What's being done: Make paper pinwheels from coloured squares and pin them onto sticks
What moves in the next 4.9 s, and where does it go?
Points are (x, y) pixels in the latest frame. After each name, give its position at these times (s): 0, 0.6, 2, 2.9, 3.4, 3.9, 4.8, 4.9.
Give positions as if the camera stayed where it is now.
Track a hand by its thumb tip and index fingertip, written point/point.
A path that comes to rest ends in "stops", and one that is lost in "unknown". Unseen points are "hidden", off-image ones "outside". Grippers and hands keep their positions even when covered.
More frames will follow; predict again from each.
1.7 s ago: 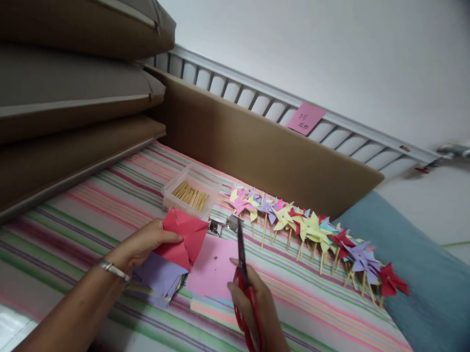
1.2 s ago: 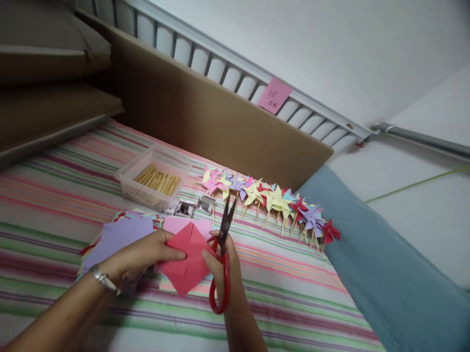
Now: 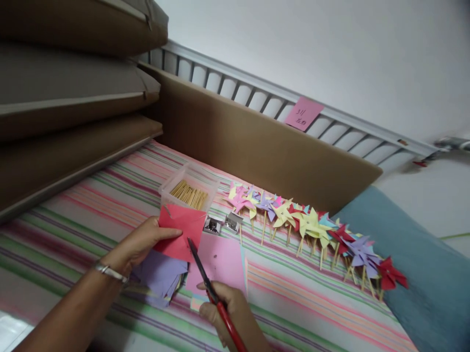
red-handled scissors: (213, 296) (213, 297) (221, 305) (275, 305) stops
right hand: (200, 306)/(196, 288) (200, 311)/(195, 294) (211, 333)/(208, 314) unknown

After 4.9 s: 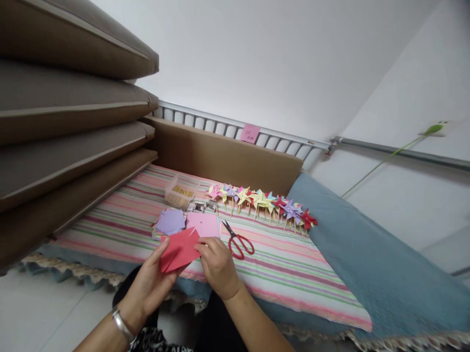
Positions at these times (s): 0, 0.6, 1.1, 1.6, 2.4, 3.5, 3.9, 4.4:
red paper square (pinwheel): (181, 250) (186, 220) (189, 206) (190, 207) (181, 208) (196, 210) (198, 209) (194, 208)
left hand: (175, 239)/(183, 233) (184, 216)/(189, 212) (186, 205)/(187, 201) (191, 204)/(193, 202) (179, 207)/(183, 204) (193, 209)/(197, 206) (196, 210)/(198, 209) (194, 210)/(194, 208)
right hand: (205, 251)/(193, 248) (206, 229)/(196, 220) (204, 213)/(197, 208) (203, 215)/(198, 210) (190, 217)/(187, 211) (207, 207)/(204, 209) (206, 208)/(205, 211) (207, 210)/(211, 206)

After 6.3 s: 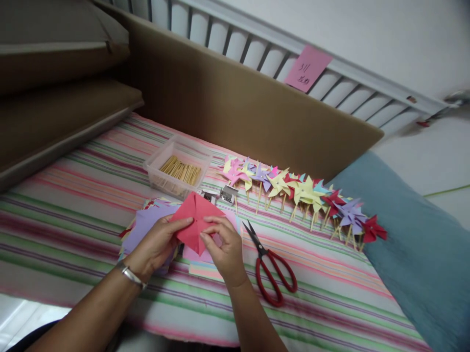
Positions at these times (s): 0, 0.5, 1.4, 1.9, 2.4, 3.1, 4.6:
red paper square (pinwheel): (196, 221) (189, 215) (197, 220) (197, 220) (196, 225) (205, 244) (180, 222)
left hand: (196, 219)/(197, 219) (185, 214)/(187, 213) (198, 222)/(199, 219) (200, 223)/(199, 219) (199, 227)/(194, 219) (207, 244)/(202, 231) (183, 220)/(183, 221)
right hand: (204, 233)/(203, 235) (200, 237)/(190, 232) (202, 232)/(200, 235) (203, 231)/(202, 236) (205, 229)/(205, 228) (207, 246)/(206, 216) (197, 244)/(186, 244)

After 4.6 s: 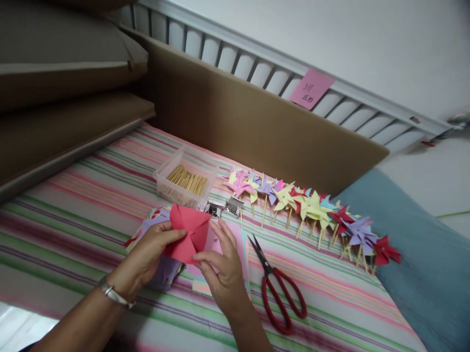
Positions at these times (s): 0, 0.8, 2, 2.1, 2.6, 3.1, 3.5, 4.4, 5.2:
red paper square (pinwheel): (188, 234) (202, 239) (216, 269) (216, 266) (222, 251) (219, 249) (206, 242) (195, 239) (203, 246)
left hand: (192, 231)/(191, 232) (209, 244)/(207, 244) (215, 271)/(213, 270) (215, 271)/(215, 270) (216, 247)/(218, 242) (222, 248)/(221, 250) (208, 238)/(208, 238) (198, 236)/(195, 238) (210, 245)/(210, 244)
right hand: (204, 257)/(193, 258) (208, 248)/(208, 254) (216, 269)/(213, 232) (216, 268)/(212, 232) (222, 248)/(226, 222) (221, 246)/(226, 223) (218, 244)/(223, 221) (206, 253)/(203, 253) (208, 250)/(209, 254)

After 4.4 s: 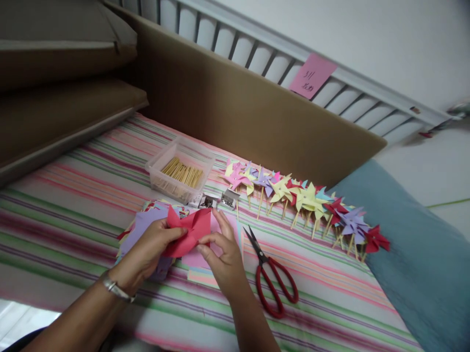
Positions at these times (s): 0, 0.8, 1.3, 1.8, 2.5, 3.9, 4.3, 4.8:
red paper square (pinwheel): (189, 232) (198, 238) (200, 238) (202, 241) (214, 251) (181, 224) stops
left hand: (192, 229)/(190, 230) (204, 237)/(204, 237) (208, 241)/(208, 237) (204, 244)/(204, 242) (210, 250)/(209, 244) (184, 220)/(185, 217) stops
right hand: (200, 245)/(197, 245) (203, 242)/(204, 246) (206, 240)/(206, 245) (216, 238)/(220, 221) (215, 250)/(215, 220) (199, 250)/(190, 239) (201, 247)/(193, 241) (198, 248)/(195, 240)

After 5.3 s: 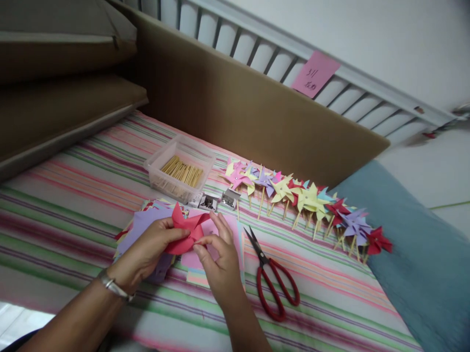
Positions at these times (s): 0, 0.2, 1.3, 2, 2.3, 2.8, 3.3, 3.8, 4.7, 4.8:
red paper square (pinwheel): (187, 231) (193, 235) (197, 239) (201, 237) (196, 240) (178, 215) (179, 218) (195, 229) stops
small metal pin: hidden hidden hidden hidden hidden (214, 231) (212, 234) (204, 234) (200, 235) (200, 235)
left hand: (196, 230)/(194, 230) (203, 236)/(200, 234) (207, 241)/(207, 240) (205, 238)/(204, 236) (202, 242)/(198, 240) (181, 216)/(176, 213) (183, 215)/(179, 218) (203, 228)/(203, 225) (203, 229)/(205, 229) (203, 229)/(205, 229)
right hand: (199, 245)/(196, 248) (200, 243)/(200, 247) (206, 243)/(204, 245) (205, 241)/(204, 242) (203, 244)/(206, 249) (220, 229)/(216, 236) (219, 234)/(211, 235) (209, 234)/(204, 236) (206, 235)/(201, 239) (206, 236)/(201, 241)

